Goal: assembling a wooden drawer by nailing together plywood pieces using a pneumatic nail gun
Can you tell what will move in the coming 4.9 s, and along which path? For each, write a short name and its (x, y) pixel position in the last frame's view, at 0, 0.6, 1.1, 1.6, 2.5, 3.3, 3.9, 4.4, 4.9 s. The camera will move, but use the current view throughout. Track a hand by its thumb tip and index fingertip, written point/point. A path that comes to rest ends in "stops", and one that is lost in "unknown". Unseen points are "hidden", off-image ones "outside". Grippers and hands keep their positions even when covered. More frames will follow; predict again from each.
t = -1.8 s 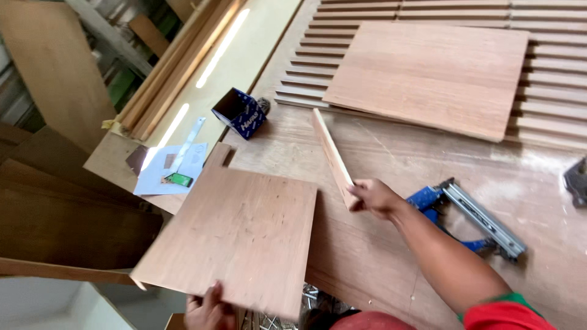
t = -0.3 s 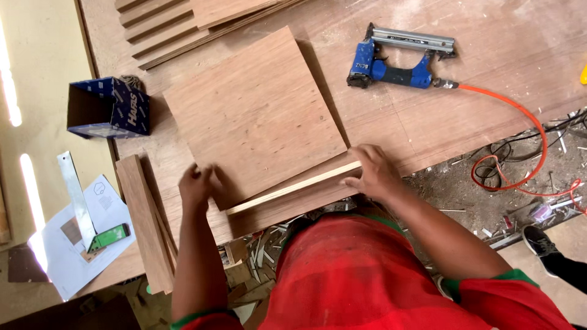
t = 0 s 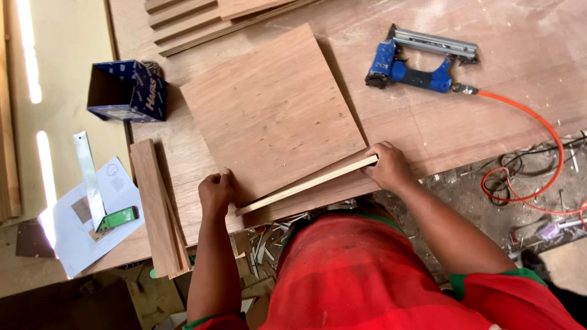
left hand: (229, 172)/(223, 175) (205, 158)/(209, 163) (206, 157)/(210, 162) (235, 196)/(207, 175) (233, 200)/(221, 198) (230, 197)/(220, 187) (226, 196)/(221, 186) (228, 199)/(221, 187) (229, 203)/(214, 191)
right hand: (363, 169)/(367, 156) (356, 151)/(364, 149) (349, 152)/(356, 147) (351, 149)/(354, 126) (361, 147)/(353, 137) (360, 143)/(355, 134) (360, 141)/(354, 134) (358, 147)/(355, 137) (359, 147)/(355, 139)

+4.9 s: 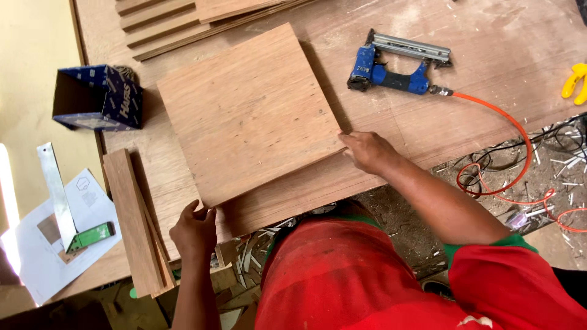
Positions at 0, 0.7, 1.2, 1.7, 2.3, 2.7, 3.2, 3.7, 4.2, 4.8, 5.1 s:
square plywood panel: (251, 114) (253, 114) (254, 115) (257, 115) (260, 115) (274, 115) (251, 109) (248, 111) stops
left hand: (217, 213)/(200, 202) (217, 206)/(209, 214) (211, 204)/(207, 210) (209, 204)/(207, 211) (86, 134)/(93, 138) (117, 118)/(95, 107) (220, 203)/(193, 188) (220, 210)/(209, 200) (214, 212)/(208, 209) (213, 203)/(208, 211) (213, 202)/(208, 210)

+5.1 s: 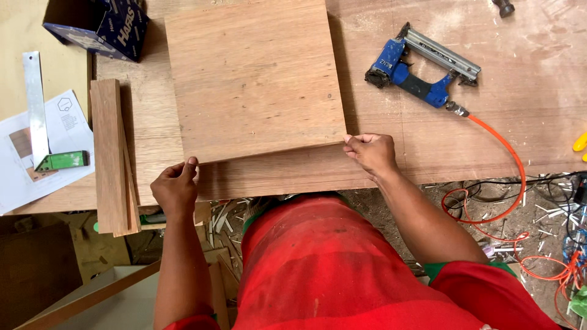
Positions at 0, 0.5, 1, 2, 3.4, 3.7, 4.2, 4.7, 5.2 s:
left hand: (196, 160)/(190, 166) (195, 159)/(189, 165) (193, 159)/(189, 169) (326, 145)/(327, 127) (205, 170)/(175, 143) (207, 168)/(185, 146) (205, 166)/(183, 147) stops

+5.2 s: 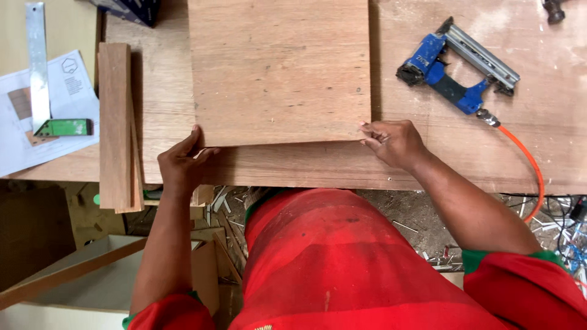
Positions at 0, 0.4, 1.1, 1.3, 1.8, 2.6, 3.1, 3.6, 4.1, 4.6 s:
square plywood panel: (281, 62) (279, 62) (280, 59) (281, 60) (286, 56) (305, 55) (288, 57) (282, 61) (282, 61) (288, 62)
blue pneumatic nail gun: (457, 69) (457, 69) (457, 69) (457, 69) (457, 69) (460, 65) (455, 105) (409, 125) (412, 124) (414, 127)
left hand: (214, 150)/(195, 128) (213, 148)/(195, 128) (220, 151)/(192, 119) (265, 147)/(247, 115) (355, 141)/(353, 119) (356, 139)/(355, 121) (354, 139)/(348, 115) (350, 137)/(349, 116) (350, 137)/(349, 117) (311, 144)/(303, 112)
right hand: (367, 140)/(362, 130) (367, 141)/(361, 130) (367, 141)/(362, 130) (369, 141)/(362, 131) (374, 143)/(370, 129) (439, 99)/(459, 64) (460, 119)/(458, 113) (420, 140)/(429, 137) stops

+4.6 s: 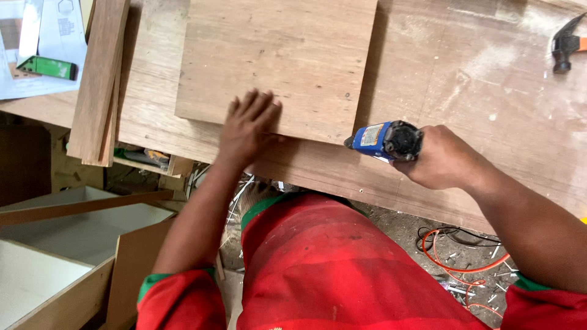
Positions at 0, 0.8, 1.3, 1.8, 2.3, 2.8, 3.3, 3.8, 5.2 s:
square plywood panel: (277, 50) (270, 50) (273, 51) (270, 49) (267, 47) (265, 47) (266, 50) (264, 48) (249, 53)
blue pneumatic nail gun: (389, 144) (361, 137) (350, 134) (337, 133) (317, 131) (312, 132) (318, 134) (303, 132) (266, 123)
left hand: (286, 138)/(283, 104) (263, 138)/(263, 100) (206, 126)/(190, 92) (206, 124)/(189, 92) (205, 124)/(188, 93) (204, 125)/(185, 92) (205, 126)/(188, 93) (204, 124)/(186, 91) (194, 124)/(178, 93)
right hand: (388, 157)/(398, 159) (360, 159)/(369, 150) (350, 157)/(357, 146) (335, 151)/(349, 152) (316, 146)/(333, 152) (310, 150)/(327, 152) (314, 151)/(332, 151) (299, 147)/(316, 149) (250, 140)/(271, 135)

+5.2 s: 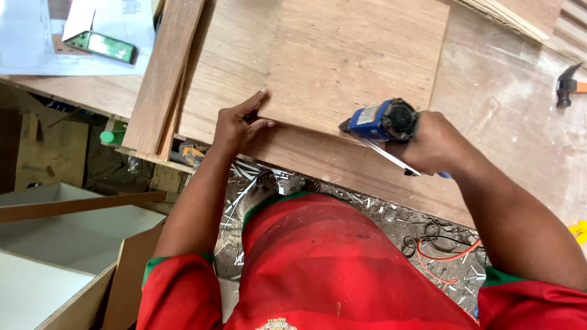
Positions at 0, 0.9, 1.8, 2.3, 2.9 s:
square plywood panel: (356, 60) (350, 59) (337, 50) (339, 49) (357, 54)
blue pneumatic nail gun: (385, 126) (299, 105) (283, 97) (288, 98) (431, 120)
left hand: (279, 122)/(270, 90) (269, 122)/(251, 82) (265, 121)/(253, 92) (266, 120)/(253, 92) (273, 117)/(262, 98)
right hand: (377, 142)/(388, 139) (291, 126)/(311, 120) (273, 117)/(298, 110) (277, 121)/(307, 113) (428, 141)/(432, 138)

